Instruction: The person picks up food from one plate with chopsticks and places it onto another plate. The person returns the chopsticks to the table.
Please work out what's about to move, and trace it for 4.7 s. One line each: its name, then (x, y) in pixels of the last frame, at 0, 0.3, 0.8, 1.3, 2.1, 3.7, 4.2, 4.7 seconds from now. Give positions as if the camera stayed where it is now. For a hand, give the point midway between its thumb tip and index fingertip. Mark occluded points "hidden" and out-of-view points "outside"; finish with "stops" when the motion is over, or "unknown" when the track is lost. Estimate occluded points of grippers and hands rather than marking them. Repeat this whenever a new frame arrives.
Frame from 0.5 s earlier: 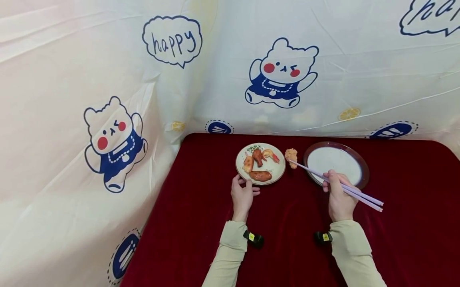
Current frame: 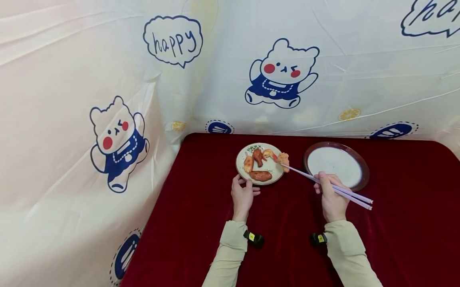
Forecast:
pale fried chicken piece: (284, 161) (281, 163) (276, 165) (274, 167) (273, 165) stops
pair of lavender chopsticks: (326, 184) (323, 185) (316, 186) (311, 184) (306, 181) (306, 178) stops
right hand: (312, 174) (308, 175) (300, 176) (293, 175) (288, 176) (285, 174) (286, 173) (291, 171)

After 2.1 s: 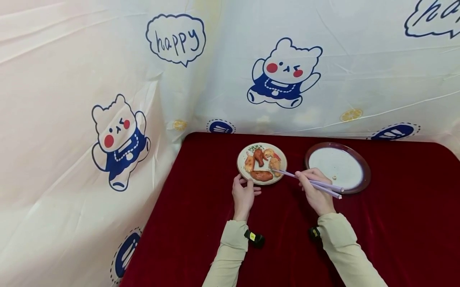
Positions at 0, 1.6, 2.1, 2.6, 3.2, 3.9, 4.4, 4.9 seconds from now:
pair of lavender chopsticks: (308, 181) (308, 178) (307, 178) (311, 178) (321, 181) (309, 206) (302, 219) hidden
right hand: (290, 176) (287, 173) (288, 173) (292, 171) (302, 173) (289, 204) (292, 217) unknown

